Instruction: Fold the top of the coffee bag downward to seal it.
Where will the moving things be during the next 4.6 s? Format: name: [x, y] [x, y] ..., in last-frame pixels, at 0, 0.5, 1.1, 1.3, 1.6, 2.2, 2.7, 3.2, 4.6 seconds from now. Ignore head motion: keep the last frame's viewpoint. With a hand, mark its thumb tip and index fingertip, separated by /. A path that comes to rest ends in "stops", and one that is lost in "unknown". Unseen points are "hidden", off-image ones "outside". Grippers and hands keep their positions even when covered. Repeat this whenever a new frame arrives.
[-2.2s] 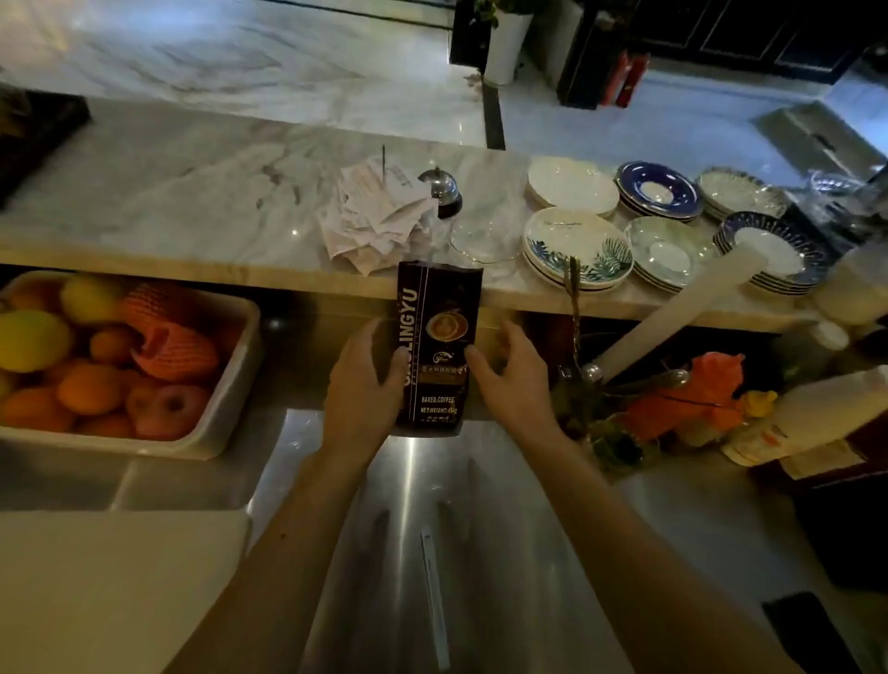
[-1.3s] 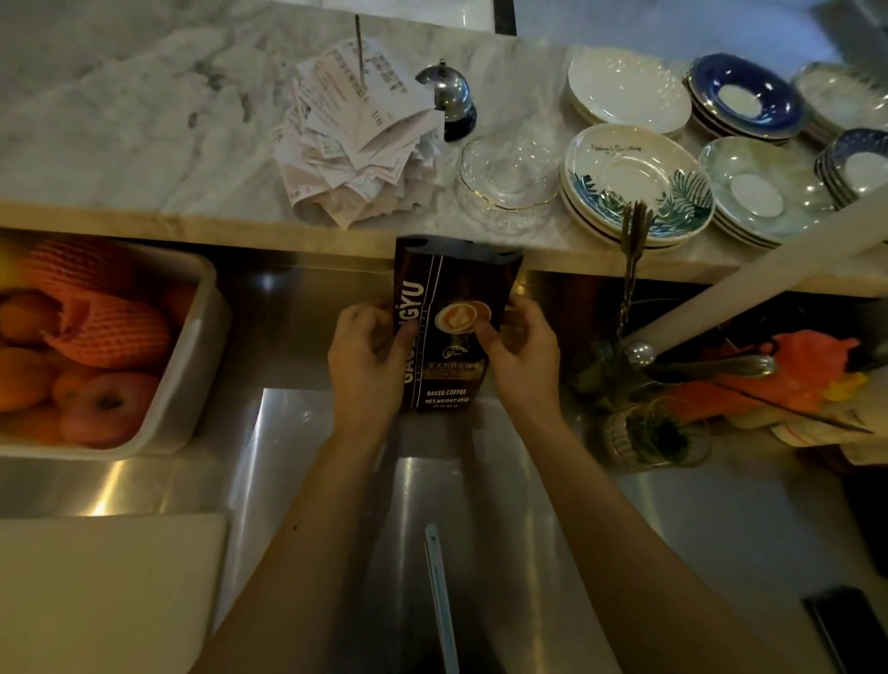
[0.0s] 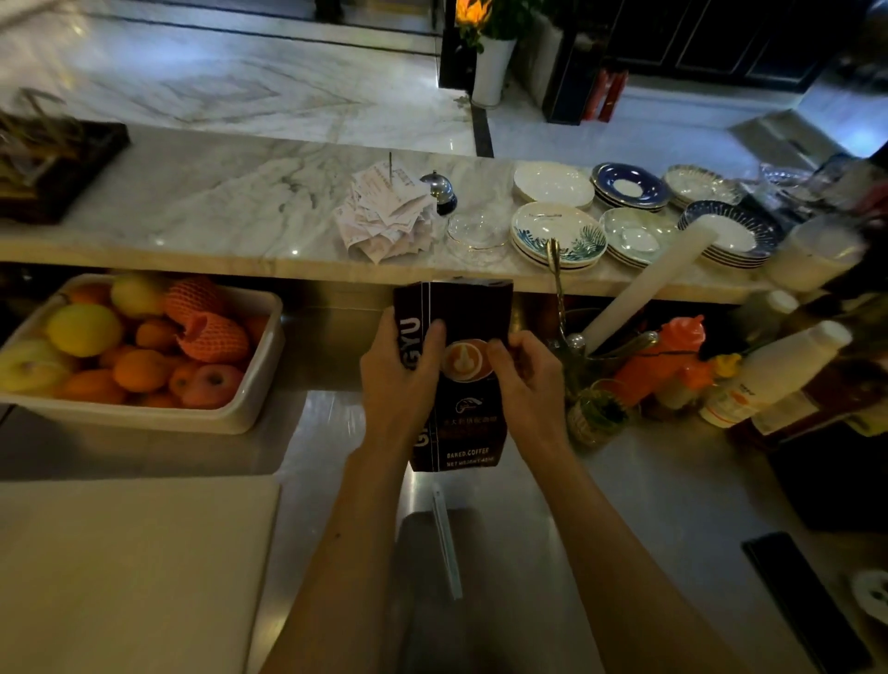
dark coffee bag: [457, 378] [582, 416] outside outside outside [866, 517] outside outside outside
left hand: [436, 324]/[429, 312] [569, 302]/[557, 284] outside outside outside unknown
right hand: [496, 342]/[490, 353] [635, 313]/[642, 292] outside outside outside outside unknown

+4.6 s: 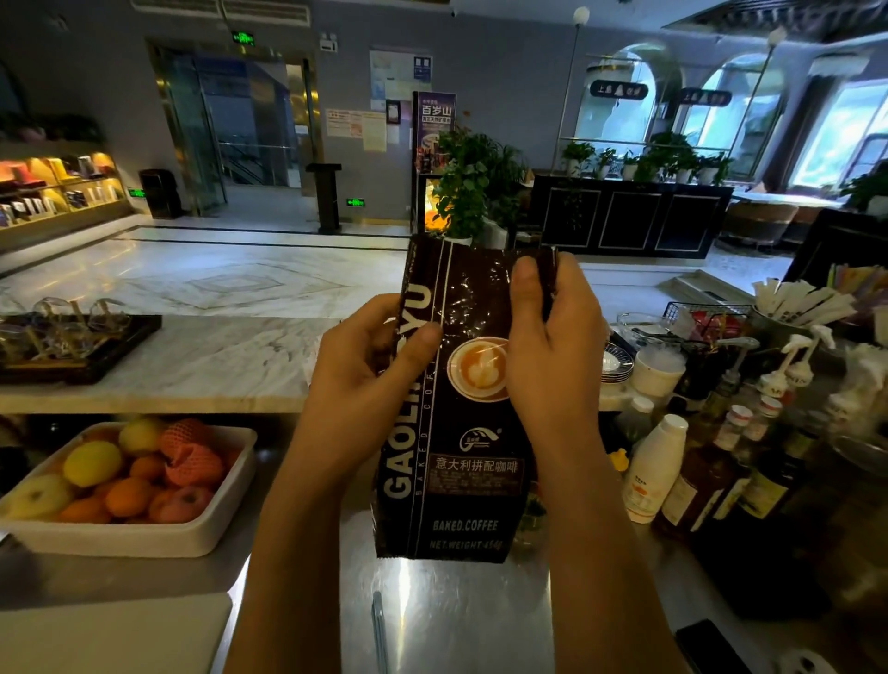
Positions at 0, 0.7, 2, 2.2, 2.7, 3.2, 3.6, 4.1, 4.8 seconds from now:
dark coffee bag: [462, 400] [445, 426] [453, 406] [441, 400] [444, 393] [459, 383] [468, 379] [456, 390] [446, 405]
left hand: [439, 329]/[448, 300] [400, 353]/[409, 331] [437, 324]/[428, 313] [409, 289]/[407, 327] [409, 298]/[410, 323] [404, 288]/[422, 332] [391, 282]/[423, 343] [405, 299]/[429, 308] [405, 296]/[397, 318]
right hand: [530, 258]/[513, 275] [504, 340]/[494, 307] [481, 301]/[479, 307] [461, 306]/[462, 313] [461, 285]/[466, 305] [502, 281]/[493, 316] [529, 270]/[522, 325] [505, 289]/[480, 307] [466, 287]/[473, 317]

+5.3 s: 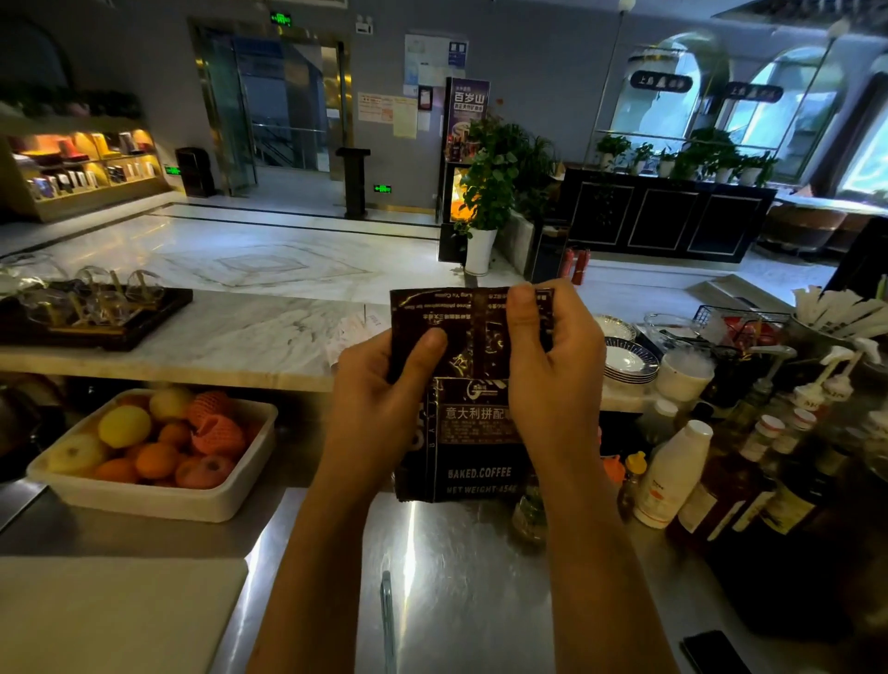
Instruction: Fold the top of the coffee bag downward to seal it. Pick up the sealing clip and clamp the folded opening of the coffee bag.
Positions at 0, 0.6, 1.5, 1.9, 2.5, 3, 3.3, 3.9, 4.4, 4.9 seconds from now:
dark coffee bag: [466, 395] [393, 450] [250, 573] [215, 583] [281, 528] [402, 452] [433, 427] [407, 408] [402, 424] [418, 437]
light blue sealing clip: [388, 625] [388, 625] [388, 625] [372, 622] [416, 489] [525, 381] [550, 329] [469, 347] [473, 340] [423, 387]
left hand: [434, 333]/[449, 341] [356, 424]/[367, 407] [226, 558]/[227, 545] [192, 568]/[195, 556] [255, 506]/[261, 492] [382, 423]/[386, 415] [403, 396]/[403, 380] [378, 371]/[386, 363] [376, 387]/[383, 374] [393, 406]/[395, 388]
right hand: [511, 288]/[502, 310] [424, 399]/[421, 388] [377, 652]/[401, 637] [380, 663]/[389, 663] [421, 535]/[432, 518] [548, 423]/[549, 400] [577, 379]/[578, 363] [538, 364]/[525, 357] [535, 358]/[525, 354] [500, 349]/[481, 364]

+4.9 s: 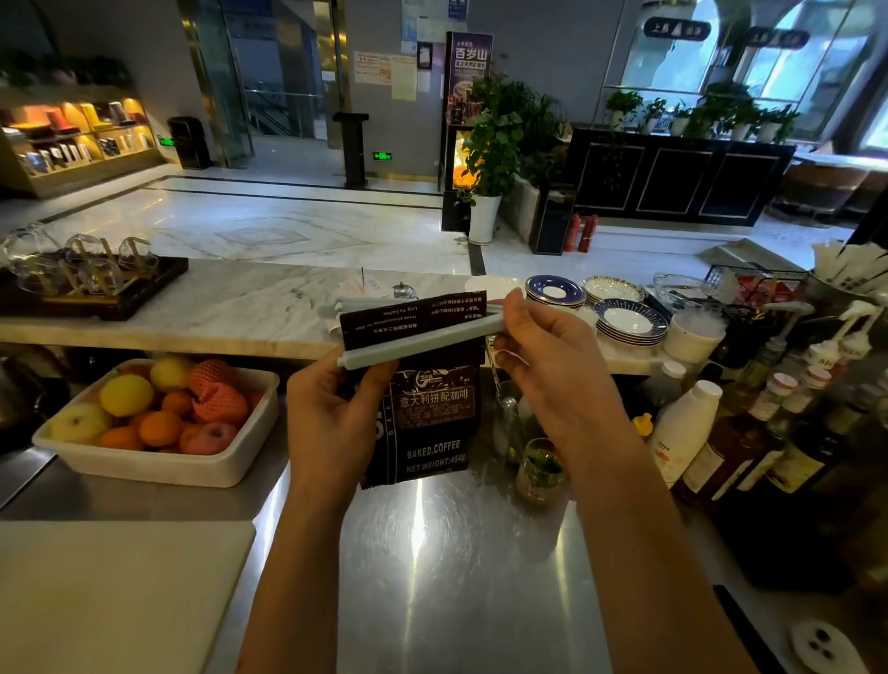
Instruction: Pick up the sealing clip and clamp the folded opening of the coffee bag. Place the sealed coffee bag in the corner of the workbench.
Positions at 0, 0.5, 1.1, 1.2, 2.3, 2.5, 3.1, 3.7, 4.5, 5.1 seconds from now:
dark coffee bag: [418, 389] [436, 384] [454, 392] [458, 394] [468, 369] [463, 370] [439, 374] [396, 350] [339, 343] outside
light blue sealing clip: [423, 338] [413, 337] [439, 339] [443, 337] [450, 315] [446, 314] [417, 316] [382, 296] [315, 285] outside
left hand: [391, 357]/[393, 338] [410, 349]/[409, 332] [430, 362]/[430, 334] [433, 361]/[427, 329] [423, 308]/[423, 302] [424, 304]/[423, 298] [407, 313]/[410, 306] [383, 424]/[364, 354] [329, 411]/[299, 361] outside
right hand: [505, 296]/[483, 312] [494, 296]/[471, 309] [499, 318]/[498, 323] [505, 318]/[502, 324] [476, 301]/[502, 280] [472, 300]/[499, 281] [475, 328]/[461, 317] [422, 329]/[430, 304] [366, 394]/[386, 343] outside

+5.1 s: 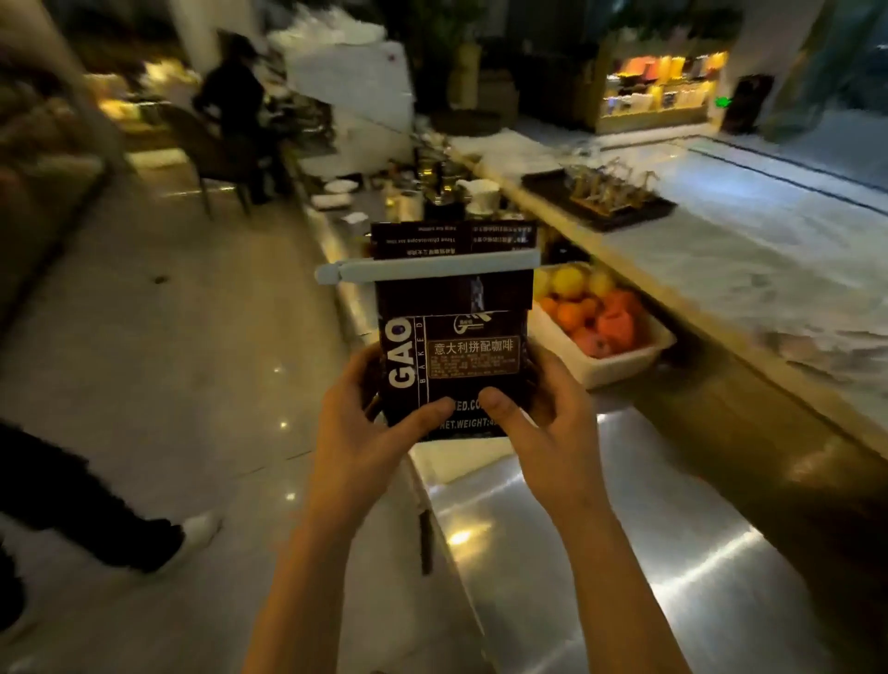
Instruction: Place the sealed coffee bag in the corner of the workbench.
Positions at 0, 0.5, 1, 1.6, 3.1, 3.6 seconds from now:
dark coffee bag: [454, 332] outside hidden hidden hidden hidden
light blue sealing clip: [429, 267] outside hidden hidden hidden hidden
left hand: [433, 411]/[387, 351] outside unknown
right hand: [463, 392]/[485, 339] outside unknown

